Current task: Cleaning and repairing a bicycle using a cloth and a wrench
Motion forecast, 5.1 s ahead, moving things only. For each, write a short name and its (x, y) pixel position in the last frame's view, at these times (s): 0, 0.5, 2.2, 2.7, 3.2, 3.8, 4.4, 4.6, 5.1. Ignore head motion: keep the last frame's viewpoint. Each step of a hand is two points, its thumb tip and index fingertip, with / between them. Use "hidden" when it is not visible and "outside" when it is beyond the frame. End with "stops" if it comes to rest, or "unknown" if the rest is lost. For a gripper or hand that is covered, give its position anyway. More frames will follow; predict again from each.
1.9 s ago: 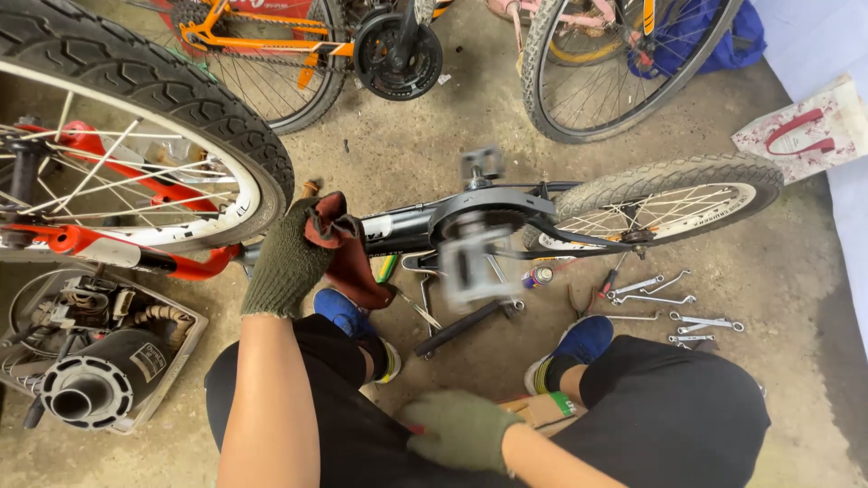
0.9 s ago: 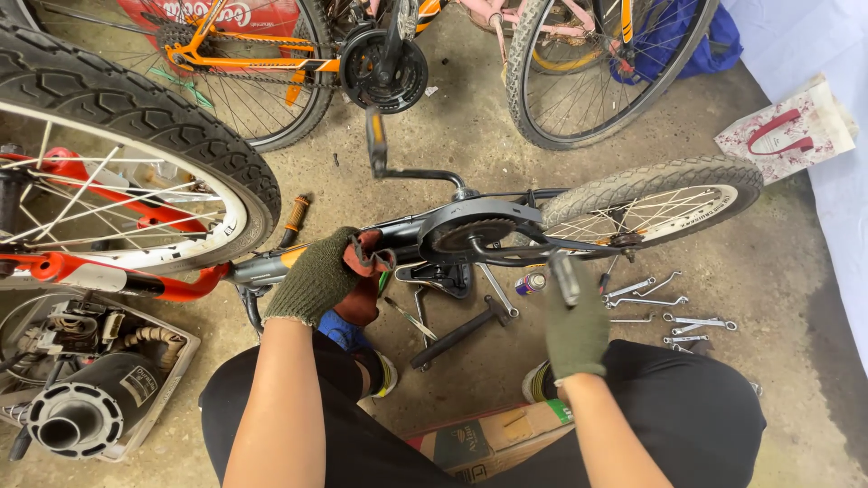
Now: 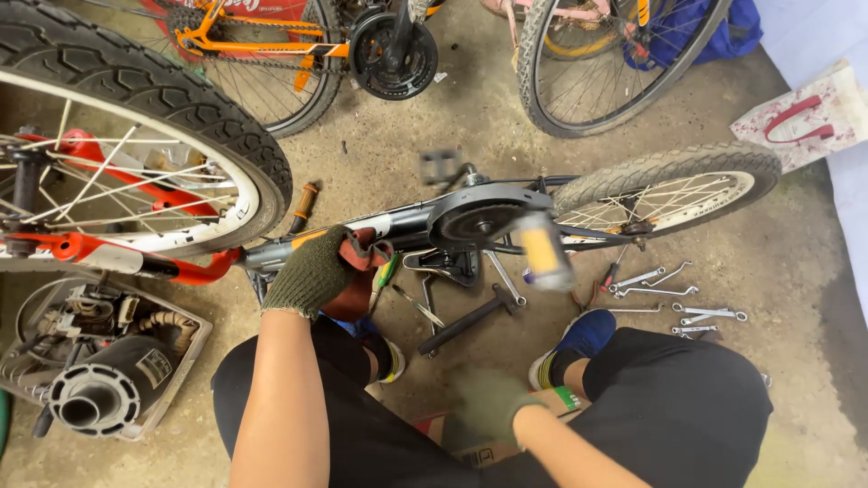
red cloth: (355, 278) (441, 344) (724, 252) (761, 272) (704, 256) (617, 269) (722, 251) (708, 249) (715, 250)
bicycle pedal and crank: (542, 253) (542, 253) (417, 293) (558, 254) (441, 289) (398, 281) (538, 260) (399, 287) (545, 288)
left hand: (371, 261)/(372, 252) (456, 332)/(459, 301) (434, 292)/(429, 302) (569, 256)/(570, 245) (467, 286)/(465, 291) (448, 279)/(416, 271) (558, 261)/(552, 249) (424, 284)/(419, 278) (560, 276)/(557, 291)
right hand: (462, 401)/(451, 381) (428, 370)/(435, 354) (719, 264)/(727, 255) (777, 279)/(793, 267) (697, 266)/(700, 264) (633, 277)/(658, 233) (723, 257)/(747, 251) (708, 263)/(729, 256) (720, 261)/(747, 249)

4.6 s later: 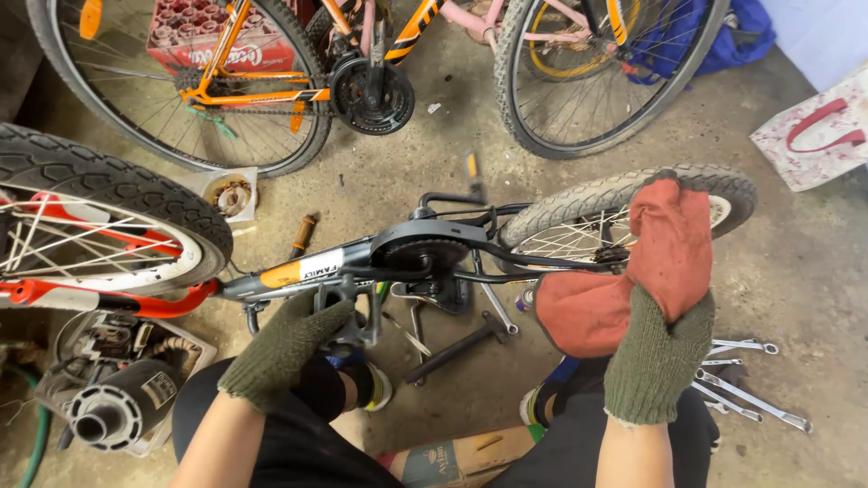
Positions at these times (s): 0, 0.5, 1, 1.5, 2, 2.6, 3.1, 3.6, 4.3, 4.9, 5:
red cloth: (644, 271) (660, 271) (648, 275) (622, 267) (605, 276) (666, 283) (632, 269) (624, 279) (642, 274) stops
bicycle pedal and crank: (349, 312) (501, 310) (354, 320) (487, 279) (419, 320) (343, 301) (497, 313) (360, 323) (353, 299) (502, 299) (469, 284)
left hand: (355, 311)/(361, 304) (505, 299)/(505, 314) (364, 312)/(364, 324) (508, 273)/(499, 266) (434, 316)/(429, 312) (349, 297)/(352, 294) (504, 303)/(498, 316) (364, 316)/(368, 316) (358, 295)/(364, 292) (498, 298)/(494, 297) (464, 285)/(462, 281)
right hand: (641, 287)/(670, 278) (663, 283)/(696, 269) (660, 292)/(689, 269) (628, 277)/(656, 260) (605, 257)/(670, 255) (679, 289)/(711, 276) (639, 271)/(680, 261) (632, 284)/(659, 276) (649, 287)/(678, 276) stops

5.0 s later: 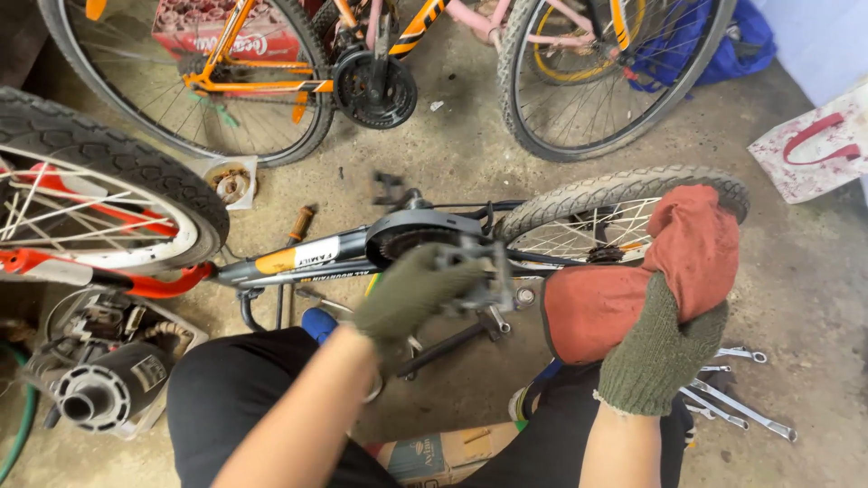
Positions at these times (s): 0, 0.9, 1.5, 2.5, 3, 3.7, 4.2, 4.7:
red cloth: (651, 278) (647, 275) (621, 278) (636, 283) (616, 280) (647, 280) (636, 277) (617, 276)
bicycle pedal and crank: (477, 277) (503, 281) (388, 310) (345, 306) (360, 314) (515, 295) (488, 282) (488, 282)
left hand: (473, 277)/(471, 274) (502, 278)/(502, 281) (397, 300)/(388, 308) (354, 296)/(336, 288) (378, 305)/(365, 300) (508, 291)/(508, 282) (433, 285)/(424, 272) (455, 273)/(457, 238)
right hand: (658, 284)/(690, 274) (659, 282)/(687, 266) (627, 285)/(659, 270) (646, 294)/(671, 282) (624, 288)/(654, 270) (662, 283)/(687, 269) (645, 283)/(668, 271) (626, 281)/(656, 269)

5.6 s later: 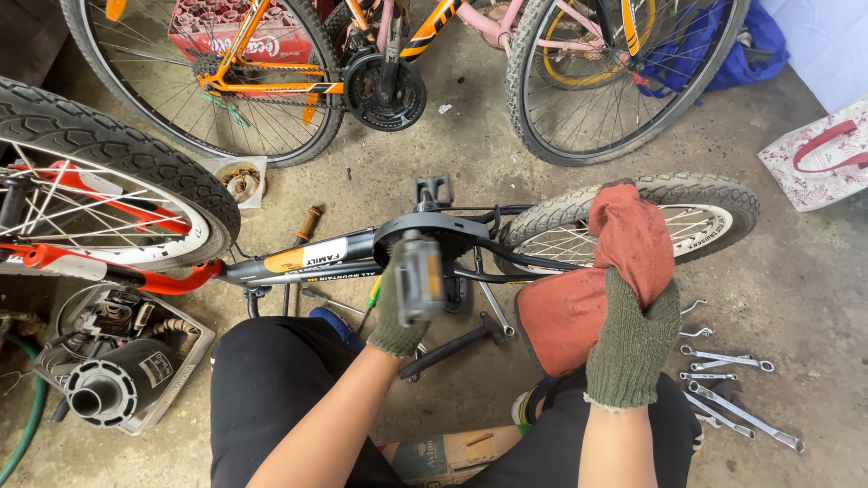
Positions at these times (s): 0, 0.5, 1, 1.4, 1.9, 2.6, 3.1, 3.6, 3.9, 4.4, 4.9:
red cloth: (604, 271) (506, 301) (467, 275) (461, 287) (462, 301) (473, 288) (498, 284) (488, 271) (462, 256) (485, 245) (455, 236)
bicycle pedal and crank: (419, 278) (378, 287) (406, 296) (367, 310) (366, 320) (374, 329) stops
left hand: (465, 302)/(433, 239) (411, 305)/(339, 244) (414, 323)/(419, 274) (370, 340)/(375, 272) (382, 296)/(384, 246) (395, 296)/(389, 241) (398, 266)/(390, 218) (407, 248)/(415, 227) (405, 237)/(405, 220) (417, 229)/(422, 217) (414, 229)/(419, 216)
right hand: (594, 264)/(648, 254) (502, 302)/(518, 281) (445, 297)/(467, 270) (456, 277)/(476, 269) (471, 288)/(493, 270) (479, 271)/(507, 261) (501, 264)/(523, 250) (478, 272)/(489, 252) (445, 279)/(450, 262) (470, 247)/(478, 226) (444, 234)/(471, 225)

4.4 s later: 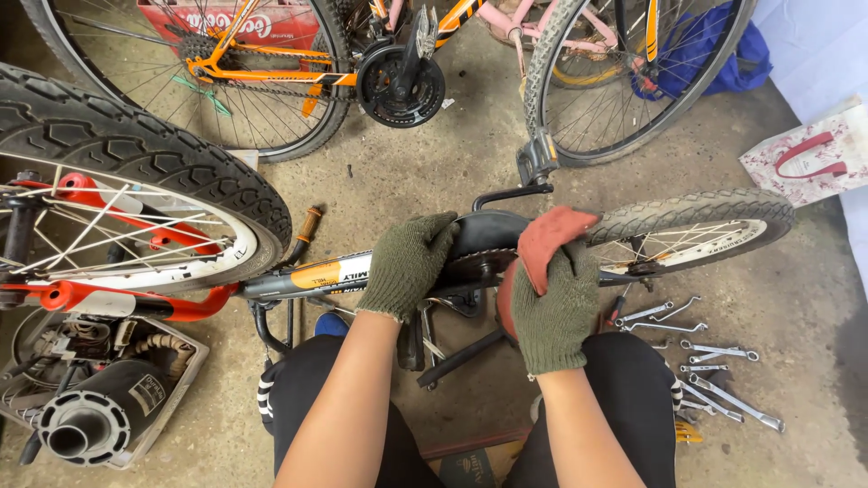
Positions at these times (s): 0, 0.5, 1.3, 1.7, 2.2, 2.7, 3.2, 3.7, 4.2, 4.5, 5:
red cloth: (540, 255) (494, 241) (480, 218) (524, 227) (540, 329) (466, 323) (459, 322) (459, 347) (477, 286) (455, 295) (504, 294)
bicycle pedal and crank: (411, 342) (411, 342) (411, 342) (411, 342) (411, 342) (411, 342) (411, 342) (411, 342) (411, 340) (412, 331) (469, 327)
dark grey chain guard: (488, 229) (467, 233) (472, 232) (474, 232) (513, 229) (518, 236) (518, 239) (516, 239) (494, 235) stops
left hand: (454, 233)/(456, 219) (451, 233)/(453, 219) (445, 221)/(442, 208) (459, 227)/(460, 216) (474, 238)/(475, 215) (482, 259)/(488, 218) (480, 258)/(481, 224) (482, 261)/(483, 224) (431, 322)/(416, 277) (418, 328)/(401, 260) (458, 326)/(458, 263)
right hand: (523, 256)/(533, 234) (486, 239)/(509, 229) (510, 253)/(488, 220) (542, 267)/(526, 215) (557, 301)/(561, 294) (475, 312)/(481, 292) (457, 321)/(466, 291) (465, 345)/(464, 328) (452, 317)/(465, 296) (447, 319)/(456, 301) (510, 306)/(502, 281)

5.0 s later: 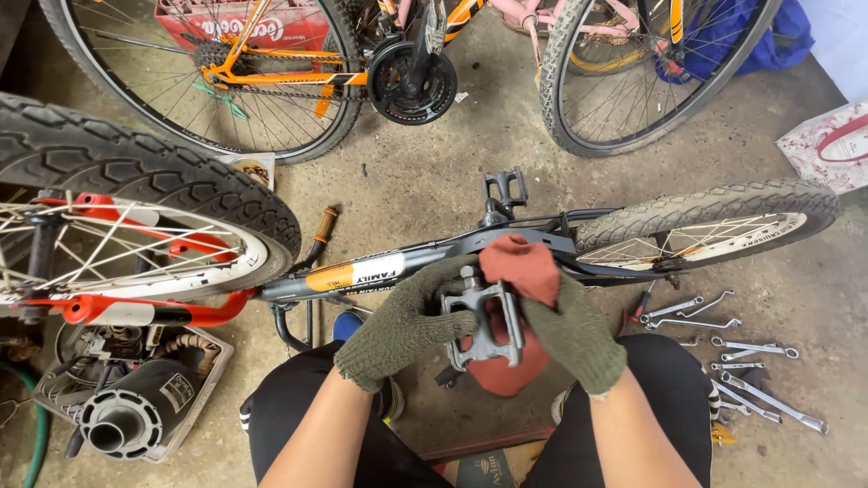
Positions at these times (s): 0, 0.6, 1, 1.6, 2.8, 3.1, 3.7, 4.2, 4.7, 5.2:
red cloth: (518, 291) (545, 292) (562, 296) (573, 295) (597, 236) (597, 339) (553, 334) (546, 327) (543, 300) (543, 300)
bicycle pedal and crank: (481, 325) (536, 330) (566, 322) (577, 323) (587, 290) stops
left hand: (469, 325)/(469, 261) (510, 284)/(507, 262) (541, 276)/(531, 253) (534, 294)/(539, 270) (497, 282)/(490, 194) (468, 265)/(472, 198) (473, 261)/(473, 215) (479, 255)/(472, 219) (477, 260)/(473, 227) (481, 260)/(469, 235)
right hand: (524, 303)/(516, 277) (560, 298)/(556, 263) (568, 287)/(578, 268) (578, 283)/(586, 268) (604, 227)/(590, 241) (585, 257)/(571, 273) (555, 250)/(549, 243) (552, 251)/(564, 215) (536, 268)/(558, 210) (536, 278)/(554, 222)

